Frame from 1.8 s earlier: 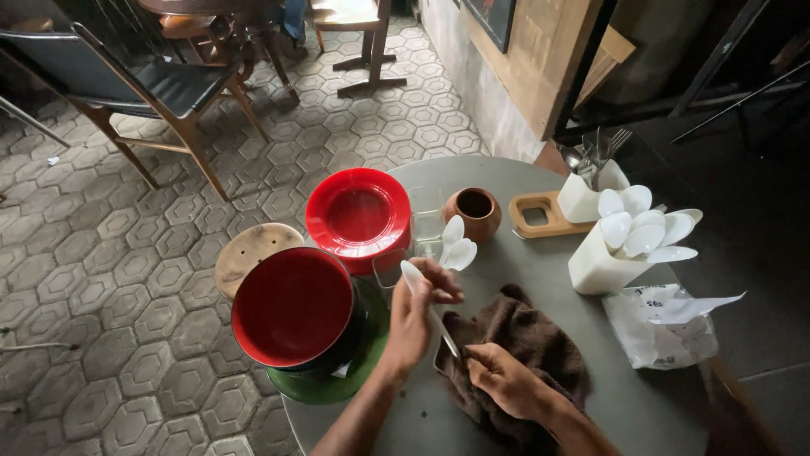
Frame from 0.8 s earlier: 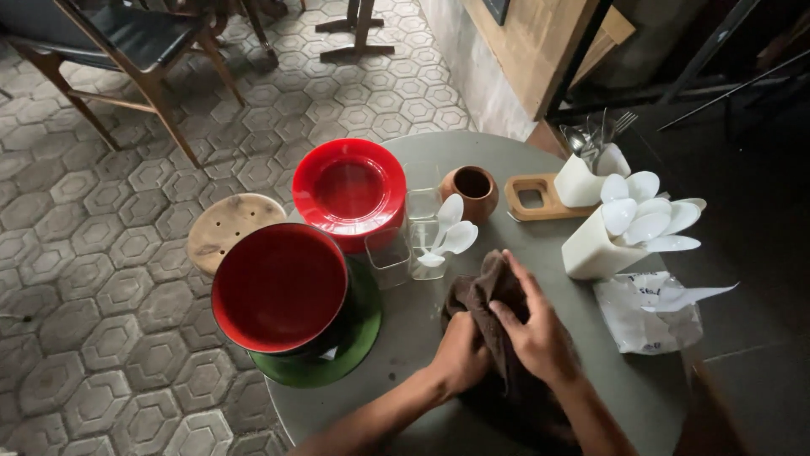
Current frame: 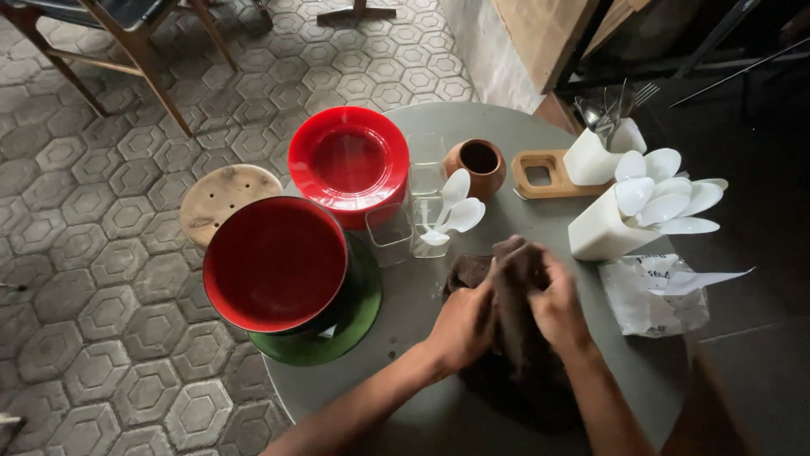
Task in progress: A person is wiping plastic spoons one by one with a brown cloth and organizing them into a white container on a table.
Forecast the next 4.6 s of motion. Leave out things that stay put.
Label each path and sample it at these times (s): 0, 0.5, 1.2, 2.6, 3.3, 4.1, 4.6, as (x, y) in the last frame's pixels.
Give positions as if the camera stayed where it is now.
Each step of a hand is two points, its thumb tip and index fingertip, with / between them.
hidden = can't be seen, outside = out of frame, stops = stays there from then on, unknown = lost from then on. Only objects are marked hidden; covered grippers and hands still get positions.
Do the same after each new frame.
brown cloth: (513, 323) (518, 321) (517, 322) (514, 323) (528, 332) (532, 330) (506, 324)
white plastic spoon: hidden (512, 286) (510, 286) (510, 280) (521, 281) (523, 278) (454, 201)
left hand: (496, 302)/(501, 266) (509, 322)/(503, 315) (504, 330)/(496, 313) (494, 315)/(506, 259) (514, 300)/(522, 258) (505, 300)/(509, 284) (450, 205)/(458, 188)
right hand: (523, 265)/(510, 259) (523, 264)/(516, 284) (523, 256)/(516, 278) (538, 263)/(527, 277) (535, 259)/(517, 255) (520, 253)/(495, 266) (525, 250)/(487, 252)

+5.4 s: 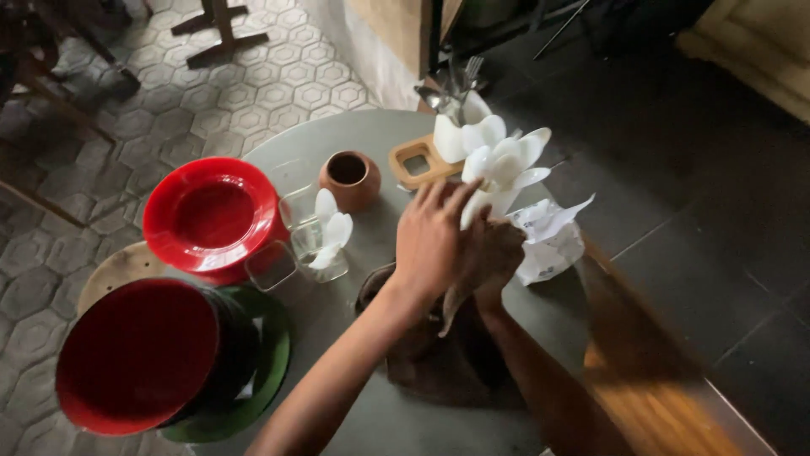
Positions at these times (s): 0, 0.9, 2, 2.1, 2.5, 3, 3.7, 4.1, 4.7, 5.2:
brown cloth: (445, 323) (439, 306) (442, 314) (451, 309) (432, 310) (431, 312) (413, 308) (432, 304) (428, 302) (419, 310)
white plastic spoon: (472, 210) (398, 286) (403, 293) (402, 293) (401, 271) (401, 270) (399, 264) (404, 263) (414, 265) hidden
left hand: (483, 216)/(480, 182) (393, 285)/(385, 261) (399, 295)/(395, 265) (390, 292)/(391, 269) (397, 294)/(398, 273) (395, 298)/(397, 266) (398, 297)/(403, 281) (404, 302)/(405, 278) (414, 308)/(416, 282) (393, 281)/(393, 268)
right hand: (475, 214)/(478, 219) (422, 259)/(441, 244) (445, 247)/(445, 254) (451, 244)/(457, 233) (424, 262)/(421, 265) (421, 263)/(416, 276) (392, 269)/(395, 256) (434, 258)/(425, 263) (430, 251)/(428, 263) (422, 252)/(407, 252)

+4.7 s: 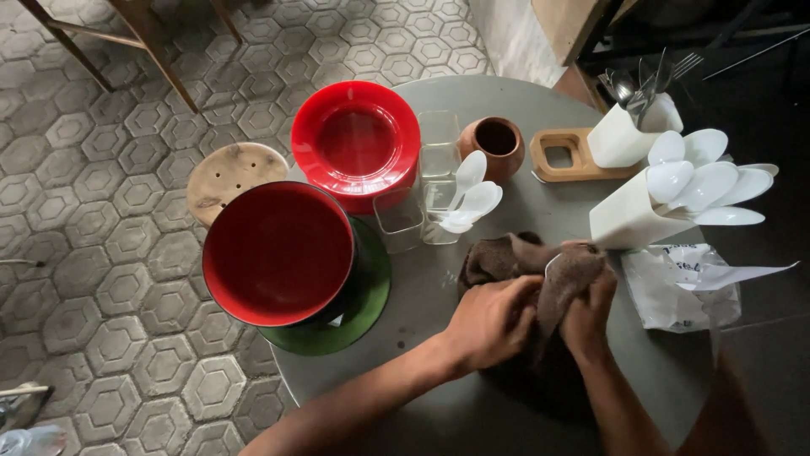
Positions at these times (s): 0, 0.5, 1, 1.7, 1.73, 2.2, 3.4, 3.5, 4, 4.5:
white plastic spoon: (548, 267) hidden hidden hidden hidden (536, 265) (535, 261) (538, 258) (545, 275) (520, 258)
left hand: (532, 311)/(543, 285) (519, 275)/(520, 261) (511, 262)/(516, 257) (526, 283)/(518, 279) (524, 282)/(516, 279) (533, 298)/(536, 275) (513, 279)/(535, 262) (518, 281)/(538, 265) (526, 299)/(534, 294) (512, 261)/(528, 274)
right hand: (571, 259)/(561, 270) (565, 257)/(547, 251) (590, 250)/(572, 253) (567, 250)/(554, 275) (564, 246)/(549, 265) (563, 251)/(544, 270) (556, 262)/(569, 246) (538, 266)/(557, 248) (564, 264)/(559, 257) (552, 261)/(548, 257)

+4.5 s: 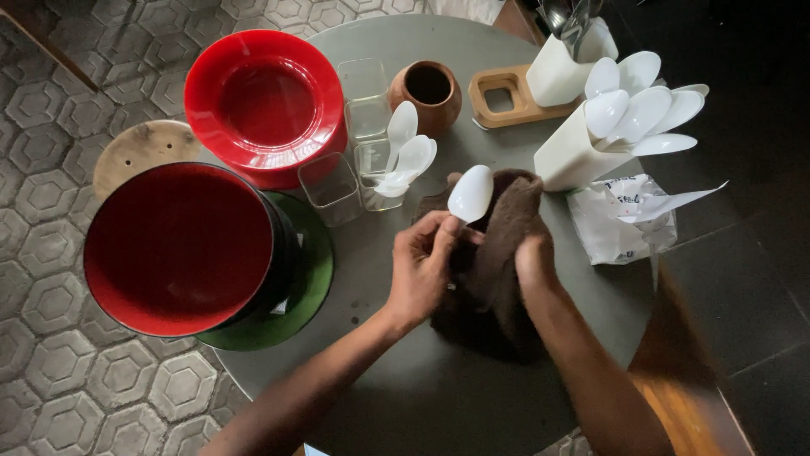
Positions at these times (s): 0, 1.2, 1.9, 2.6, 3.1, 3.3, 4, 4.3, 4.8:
brown cloth: (494, 263) (469, 285) (470, 288) (483, 270) (467, 285) (476, 292) (474, 286) (472, 287) (465, 286)
white plastic spoon: (463, 213) (471, 214) (463, 221) (481, 232) (413, 220) (472, 234) (473, 224) (468, 229) (424, 205)
left hand: (455, 217)/(473, 228) (457, 231)/(470, 227) (464, 245)/(483, 233) (477, 255)/(494, 239) (424, 231)/(431, 232) (479, 254)/(476, 252) (470, 236)/(483, 236) (464, 233)/(471, 233) (420, 209)/(417, 242)
right hand: (500, 209)/(496, 206) (471, 222)/(457, 233) (462, 249)/(454, 260) (490, 254)/(491, 239) (464, 242)/(453, 236) (490, 245)/(483, 245) (484, 241)/(473, 237) (480, 250)/(468, 236) (446, 266)/(446, 285)

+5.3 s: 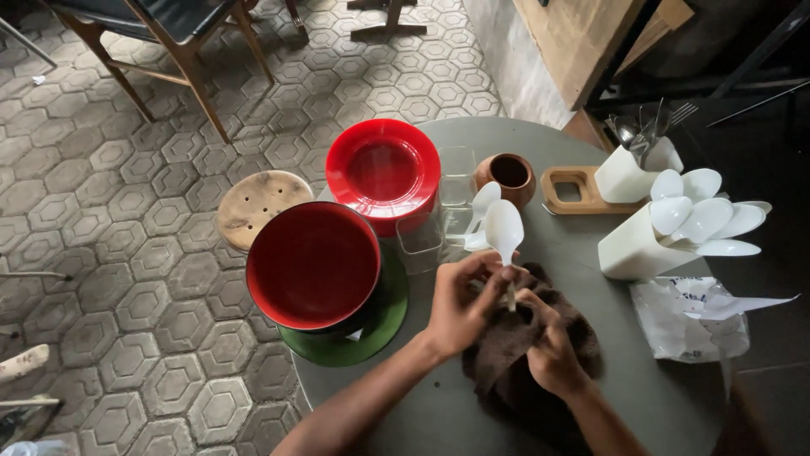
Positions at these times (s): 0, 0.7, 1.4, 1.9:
white plastic spoon: (506, 251) (531, 271) (522, 273) (488, 258)
left hand: (507, 270)/(502, 284) (529, 294)/(526, 291) (527, 290)/(515, 292) (502, 270)/(493, 282)
right hand: (518, 332)/(504, 311) (539, 310)/(528, 301) (525, 303)/(521, 298) (526, 295)/(513, 289)

